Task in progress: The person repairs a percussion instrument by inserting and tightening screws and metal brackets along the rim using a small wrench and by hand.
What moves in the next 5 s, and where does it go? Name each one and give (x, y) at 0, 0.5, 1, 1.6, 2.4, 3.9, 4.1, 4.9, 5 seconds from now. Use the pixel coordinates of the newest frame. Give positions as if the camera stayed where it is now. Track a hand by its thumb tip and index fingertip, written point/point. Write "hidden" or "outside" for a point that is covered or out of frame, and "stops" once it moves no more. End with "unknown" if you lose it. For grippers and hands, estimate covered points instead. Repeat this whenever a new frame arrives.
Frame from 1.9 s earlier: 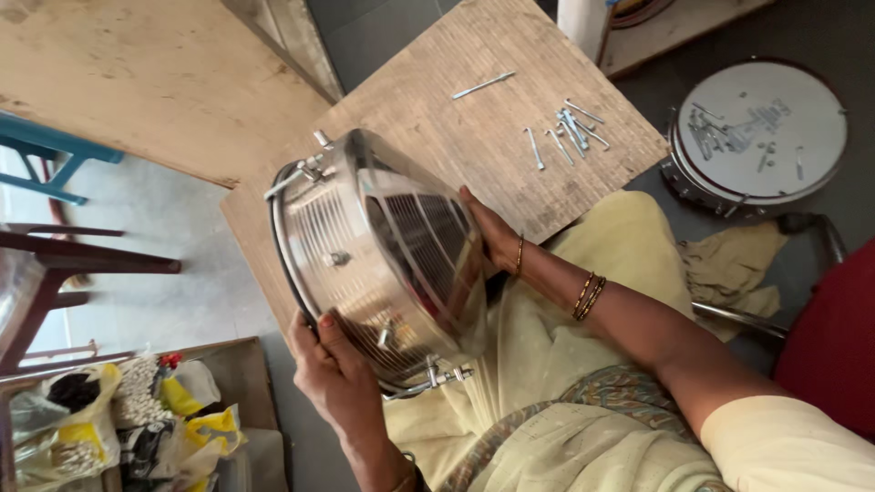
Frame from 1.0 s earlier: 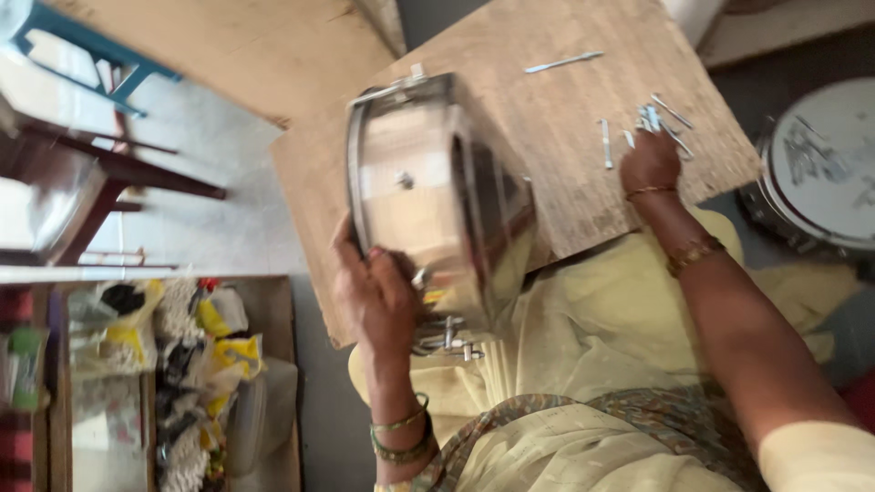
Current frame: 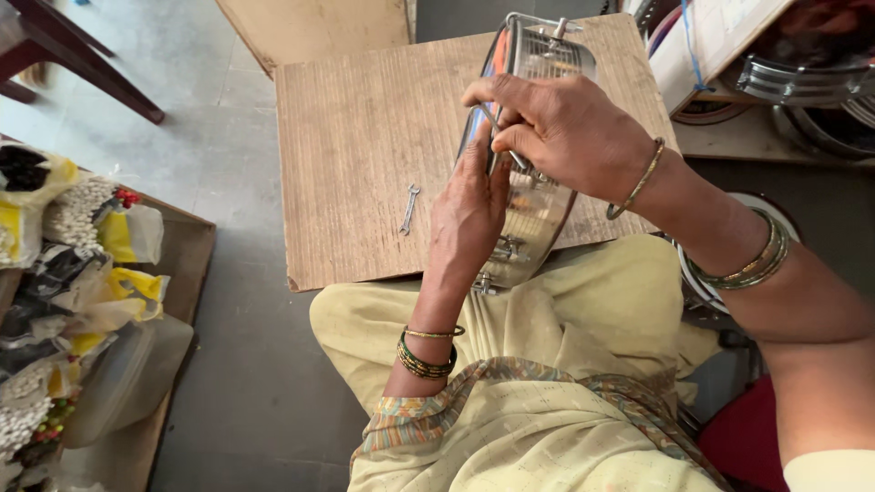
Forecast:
steel bowl-shaped drum: (536, 191) (532, 194) (528, 171) (525, 139) (530, 146) (525, 151) (522, 150) (526, 155) (526, 157)
metal tension hook bolt: (500, 134) (490, 141) (505, 150) (491, 150) (488, 152) (504, 141) (504, 143) (508, 147) (509, 148)
left hand: (506, 160)/(483, 118) (505, 164)/(474, 126) (495, 149)/(475, 116) (479, 150)/(458, 124) (468, 158)/(451, 113) (477, 167)/(500, 105) (477, 171)/(500, 109) (477, 177)/(499, 117) (476, 178)/(499, 117)
right hand: (495, 137)/(468, 91) (503, 159)/(477, 119) (552, 134)/(554, 112) (665, 166)/(670, 161) (638, 172)/(637, 174) (545, 147)/(548, 128) (547, 146)/(547, 129) (539, 149)/(550, 137) (542, 151)/(554, 134)

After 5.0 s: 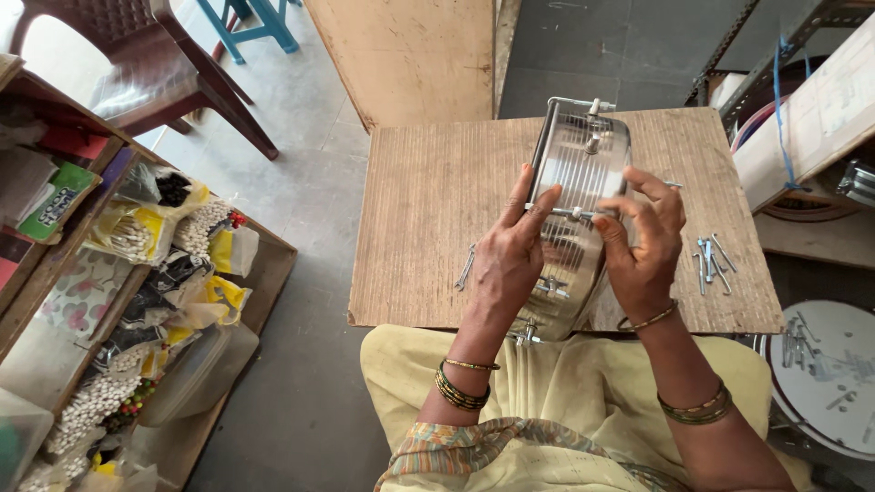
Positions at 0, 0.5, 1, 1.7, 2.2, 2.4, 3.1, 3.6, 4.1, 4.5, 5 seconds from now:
left hand: (528, 233)/(557, 184) (539, 247)/(558, 186) (532, 235)/(551, 173) (538, 219)/(519, 167) (541, 217)/(525, 180) (543, 215)/(527, 175) stops
right hand: (592, 219)/(606, 206) (590, 214)/(602, 208) (594, 223)/(609, 209) (595, 213)/(604, 209) (592, 210)/(599, 203) (611, 228)/(599, 204) (640, 250)/(610, 201) (634, 244)/(603, 207) (588, 224)/(602, 212) (619, 206)/(607, 202) (624, 218)/(607, 208)

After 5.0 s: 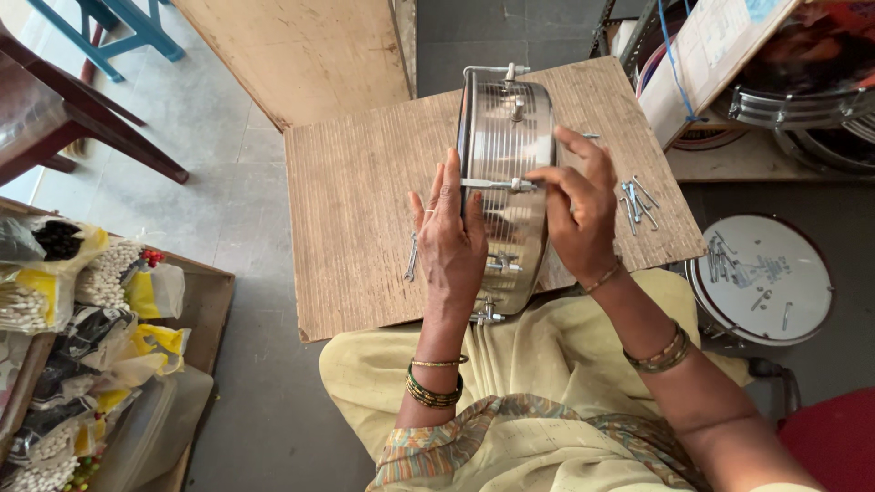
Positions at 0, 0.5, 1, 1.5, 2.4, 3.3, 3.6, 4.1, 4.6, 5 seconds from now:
metal tension hook bolt: (495, 184) (496, 182) (500, 181) (496, 180) (487, 178) (478, 280) (476, 286) (491, 268) (497, 254) (501, 247)
metal tension hook bolt: hidden hidden hidden hidden hidden hidden hidden hidden (650, 173) (575, 64)
small metal nut: (529, 186) (530, 184) (533, 184) (527, 181) (521, 177) (493, 284) (491, 290) (509, 270) (516, 256) (516, 248)
left hand: (477, 196)/(449, 154) (480, 194)/(453, 149) (482, 195)/(455, 150) (479, 191)/(452, 148) (472, 191)/(448, 149) (441, 218)/(425, 180) (444, 219)/(423, 189) (459, 211)/(442, 172) (468, 200)/(447, 158) (468, 191)/(443, 151)
right hand: (552, 183)/(534, 176) (529, 183)/(533, 176) (526, 188)/(531, 177) (517, 189)/(527, 176) (515, 182)/(521, 172) (679, 215)/(683, 207) (645, 217)/(650, 211) (634, 218)/(639, 209) (642, 185)/(657, 163) (572, 83)/(578, 8)

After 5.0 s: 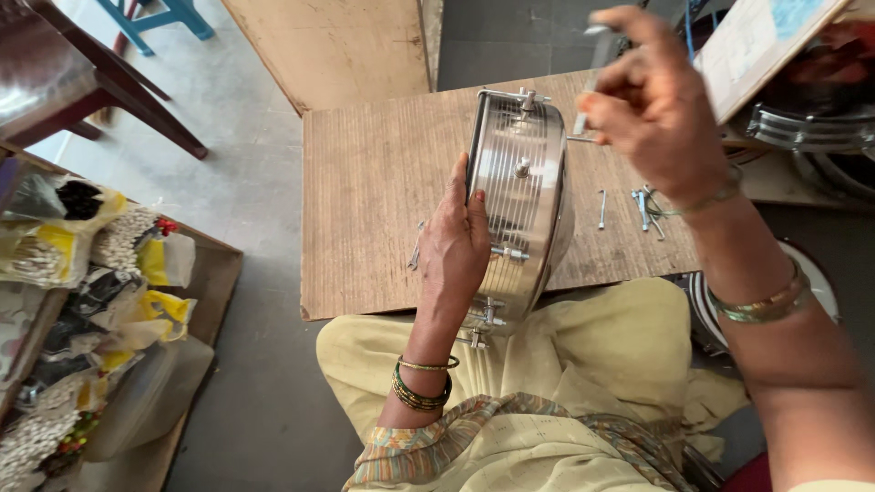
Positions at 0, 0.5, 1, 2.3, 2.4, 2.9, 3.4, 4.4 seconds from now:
steel bowl-shaped drum: (520, 212) (508, 220) (501, 225) (511, 212) (509, 208) (532, 212) (515, 215) (504, 222)
metal tension hook bolt: (506, 253) (505, 256) (499, 258) (479, 280) (474, 280) (508, 267) (495, 267) (505, 288)
metal tension hook bolt: (593, 79) (471, 132) (473, 160) (473, 188) (469, 188) (504, 175) (485, 176) (493, 197)
small metal nut: (521, 256) (517, 257) (511, 261) (493, 285) (489, 286) (526, 272) (515, 269) (526, 288)
left hand: (478, 196)/(457, 155) (479, 197)/(457, 154) (473, 198)/(450, 160) (462, 190)/(446, 158) (458, 188)/(439, 155) (492, 176)/(470, 144) (469, 185)/(445, 152) (470, 207)/(445, 171)
right hand: (588, 97)/(600, 24) (485, 149)/(447, 107) (499, 166)/(464, 139) (572, 221)/(578, 200) (610, 231)/(616, 213) (672, 226)/(673, 229) (659, 209)/(663, 206) (536, 198)/(536, 185)

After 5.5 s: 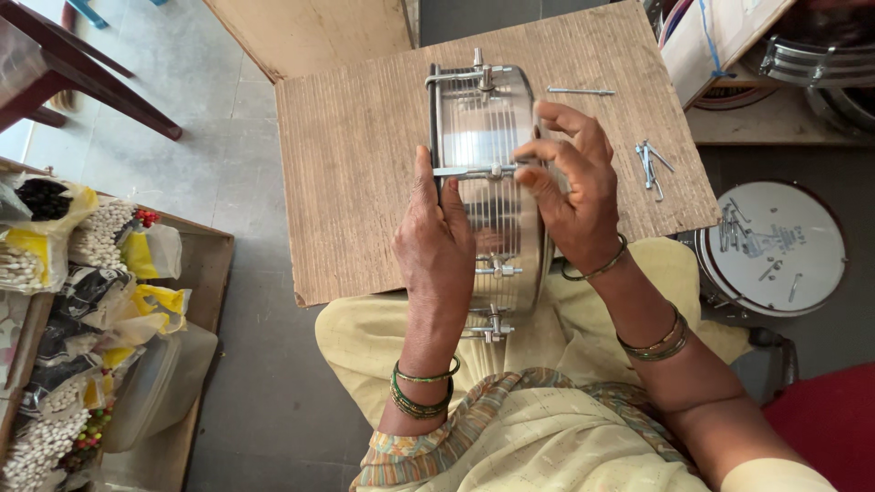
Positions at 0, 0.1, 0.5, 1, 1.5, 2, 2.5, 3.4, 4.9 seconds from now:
right hand: (514, 176)/(523, 150) (513, 178)/(525, 153) (513, 176)/(520, 160) (509, 176)/(517, 156) (517, 164)/(518, 157) (563, 168)/(519, 157) (569, 164)/(520, 164) (514, 172)/(514, 161) (517, 184)/(521, 169)

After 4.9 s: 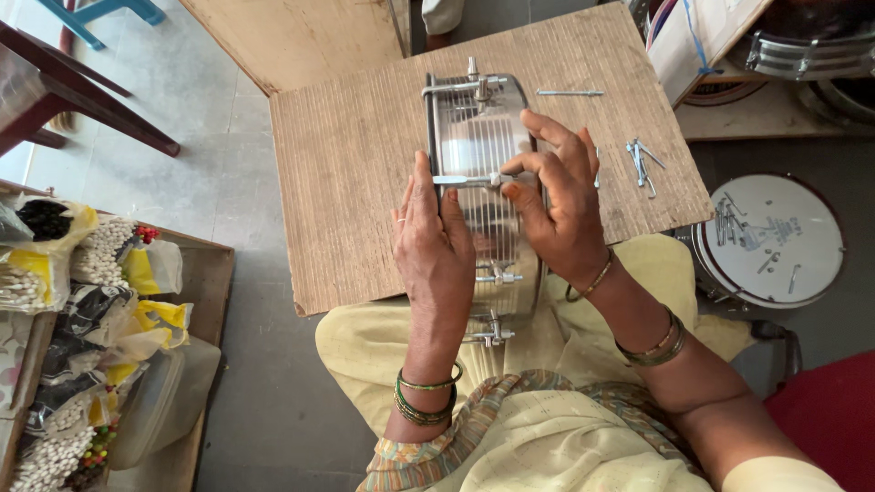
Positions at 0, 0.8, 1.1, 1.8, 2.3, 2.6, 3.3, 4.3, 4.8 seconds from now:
steel bowl-shaped drum: (487, 205) (470, 208) (464, 218) (461, 231) (488, 239) (491, 189) (490, 195) (529, 166) (524, 166)
metal tension hook bolt: (492, 279) (475, 284) (456, 307) (446, 335) (453, 361) (454, 341) hidden hidden hidden
metal tension hook bolt: (470, 180) (449, 186) (437, 208) (427, 258) (448, 287) (445, 292) (479, 316) (530, 302) (531, 304)
small metal nut: (507, 179) (484, 184) (472, 210) (458, 263) (481, 293) (481, 298) (508, 315) (551, 304) (552, 306)
left hand: (450, 197)/(417, 154) (431, 202)/(398, 162) (416, 219)/(388, 179) (408, 256)/(400, 232) (422, 286)/(408, 253) (418, 297)/(397, 260) (459, 312)/(435, 280) (479, 174)/(464, 117) (461, 177)/(456, 112)
right hand: (504, 186)/(508, 171) (478, 188)/(481, 173) (511, 199)/(508, 175) (512, 183)/(489, 188) (506, 185)/(481, 200) (529, 101)/(497, 119) (488, 148)/(480, 113) (610, 204)/(612, 187) (648, 191)/(658, 184)

